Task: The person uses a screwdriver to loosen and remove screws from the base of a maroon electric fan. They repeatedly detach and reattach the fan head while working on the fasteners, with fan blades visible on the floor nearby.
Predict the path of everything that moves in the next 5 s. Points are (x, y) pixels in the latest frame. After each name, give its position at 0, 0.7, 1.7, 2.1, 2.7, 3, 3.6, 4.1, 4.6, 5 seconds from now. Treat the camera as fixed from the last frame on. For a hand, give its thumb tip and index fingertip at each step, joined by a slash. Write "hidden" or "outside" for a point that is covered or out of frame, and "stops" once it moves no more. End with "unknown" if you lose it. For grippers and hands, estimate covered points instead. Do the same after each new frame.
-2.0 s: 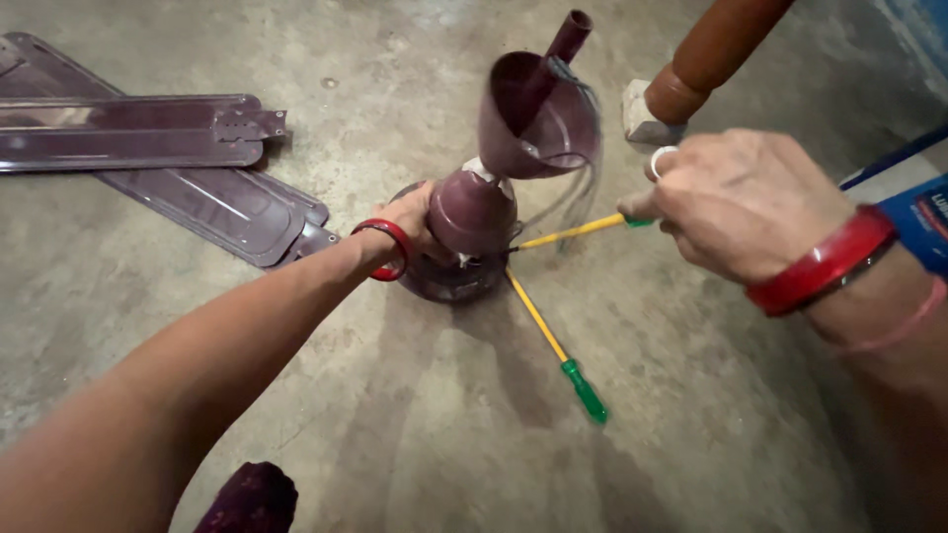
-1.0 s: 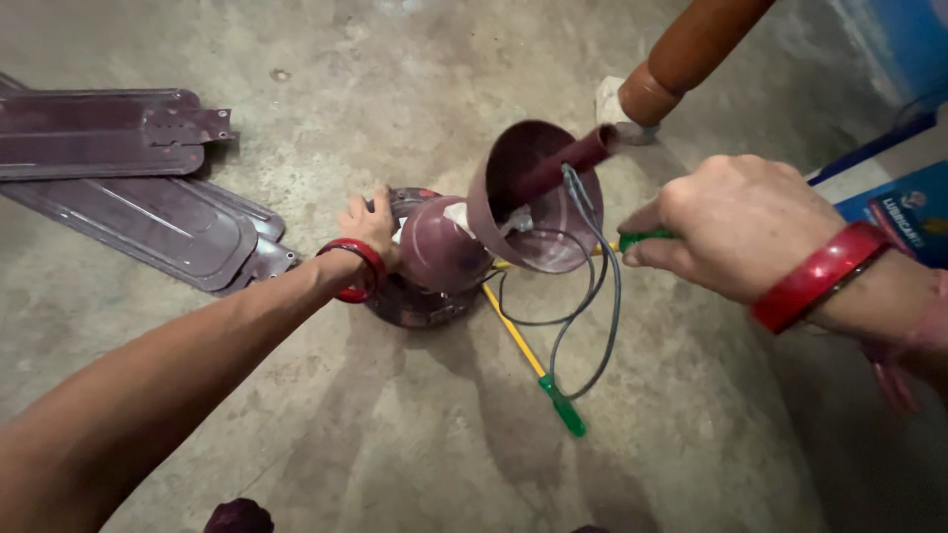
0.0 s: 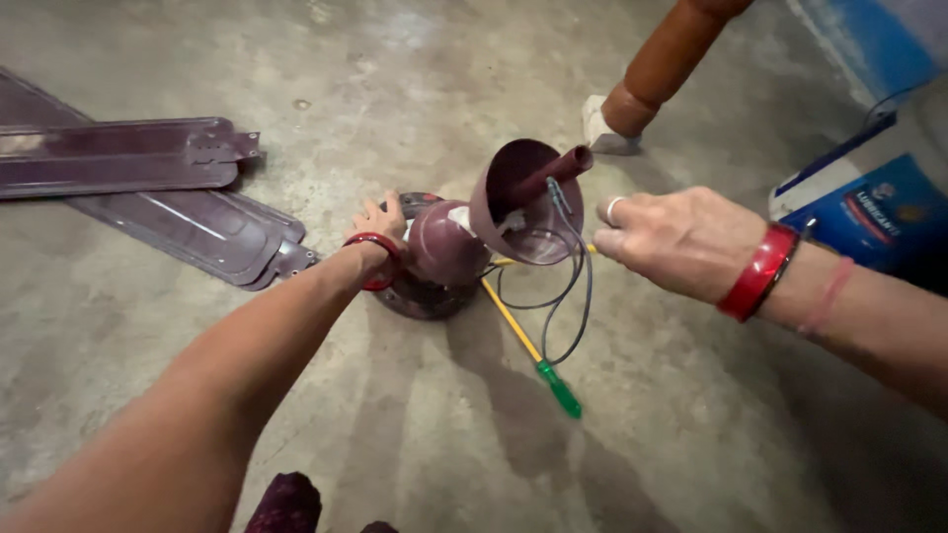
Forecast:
yellow screwdriver with green handle: (588, 249) (593, 243) (602, 244) (606, 244) (597, 245) (597, 231) (609, 213) (604, 231) (606, 252) (602, 231)
right hand: (636, 251)/(622, 238) (618, 255)/(617, 247) (639, 236)/(604, 225) (631, 243)/(630, 237) (634, 239)/(638, 224) (653, 233)/(629, 214) (646, 214)/(632, 211) (631, 225)/(642, 234) (668, 262)/(660, 239) (657, 228)/(648, 224)

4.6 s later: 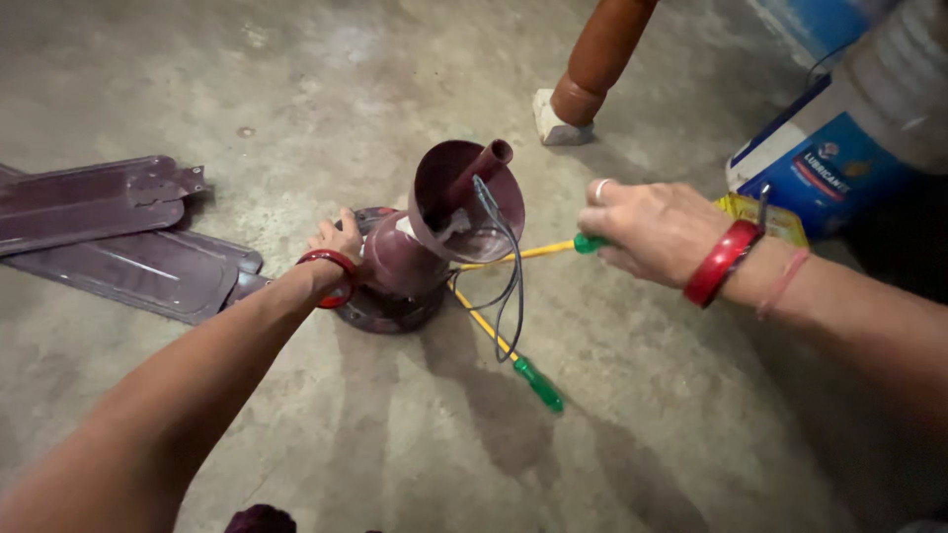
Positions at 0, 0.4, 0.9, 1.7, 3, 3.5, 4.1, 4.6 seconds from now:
maroon ceiling fan motor with downrod: (406, 249) (410, 251) (394, 240) (377, 250) (377, 246) (377, 245) (380, 242) (398, 243)
yellow screwdriver with green handle: (548, 249) (539, 229) (521, 238) (583, 245) (554, 277) (559, 280) (547, 283) (549, 278)
left hand: (374, 274)/(342, 208) (376, 277)/(343, 209) (372, 285)/(326, 226) (353, 324)/(331, 230) (387, 333)/(350, 231) (387, 332)/(355, 235) (387, 330)/(343, 227) (402, 331)/(344, 237)
right hand: (608, 252)/(597, 230) (589, 220)/(582, 217) (556, 225)/(570, 211) (643, 261)/(642, 237) (608, 297)/(600, 270) (612, 297)/(605, 268) (590, 292)/(585, 280) (591, 291)/(580, 275)

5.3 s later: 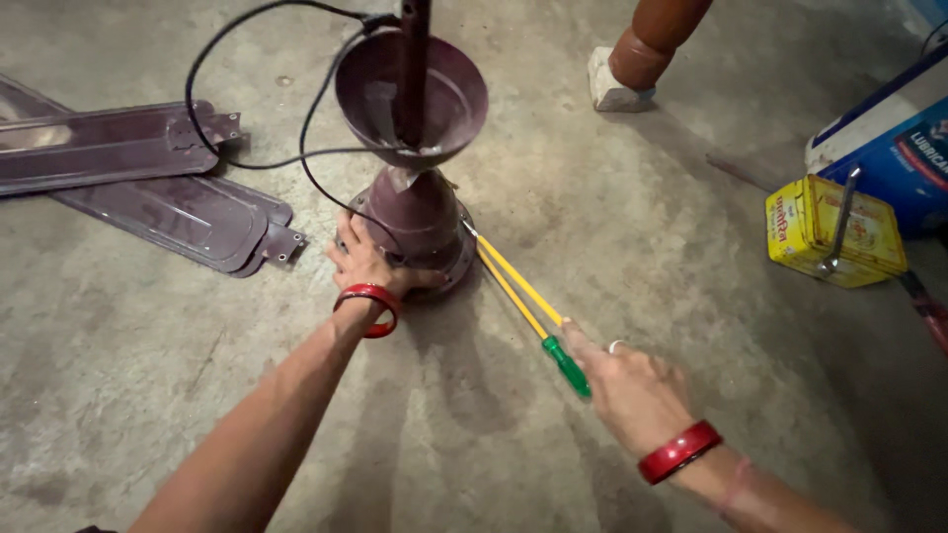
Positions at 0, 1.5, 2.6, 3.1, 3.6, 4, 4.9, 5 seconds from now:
yellow screwdriver with green handle: (536, 298) (530, 292) (514, 266) (571, 313) (586, 313) (591, 254) (593, 287) (592, 288)
left hand: (441, 280)/(352, 209) (452, 274)/(354, 204) (442, 280)/(356, 199) (408, 260)/(385, 194) (415, 272)/(394, 196) (389, 267)/(380, 203) (417, 279)/(380, 184) (416, 281)/(383, 184)
right hand: (591, 361)/(566, 322) (591, 371)/(556, 322) (557, 337)/(531, 292) (627, 363)/(598, 322) (653, 359)/(629, 321) (664, 305)/(641, 276) (677, 336)/(646, 300) (674, 339)/(644, 302)

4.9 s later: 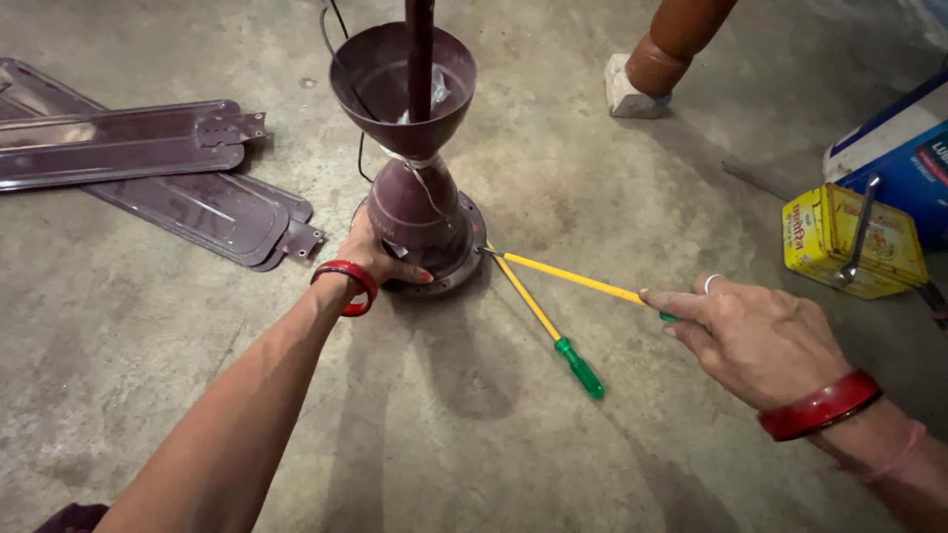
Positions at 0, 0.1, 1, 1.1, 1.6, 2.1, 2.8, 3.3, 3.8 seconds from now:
maroon ceiling fan motor with downrod: (415, 192) (413, 194) (440, 210) (445, 213) (448, 224) (460, 224) (452, 208) (458, 215) (461, 223)
yellow screwdriver with green handle: (595, 284) (594, 285) (571, 258) (563, 261) (561, 264) (582, 290) (582, 264) (554, 252) (569, 262)
left hand: (427, 279)/(393, 189) (426, 281)/(396, 188) (423, 296)/(417, 200) (423, 297)/(421, 201) (426, 298)/(425, 204) (431, 298)/(430, 207) (427, 290)/(433, 196) (440, 289)/(433, 193) (445, 282)/(434, 195)
right hand: (676, 331)/(647, 297) (674, 334)/(645, 299) (656, 264)/(612, 245) (641, 267)/(596, 241) (641, 262)/(597, 252) (629, 300)/(623, 299) (683, 274)/(634, 249) (652, 251)/(584, 247) (605, 263)/(605, 261)

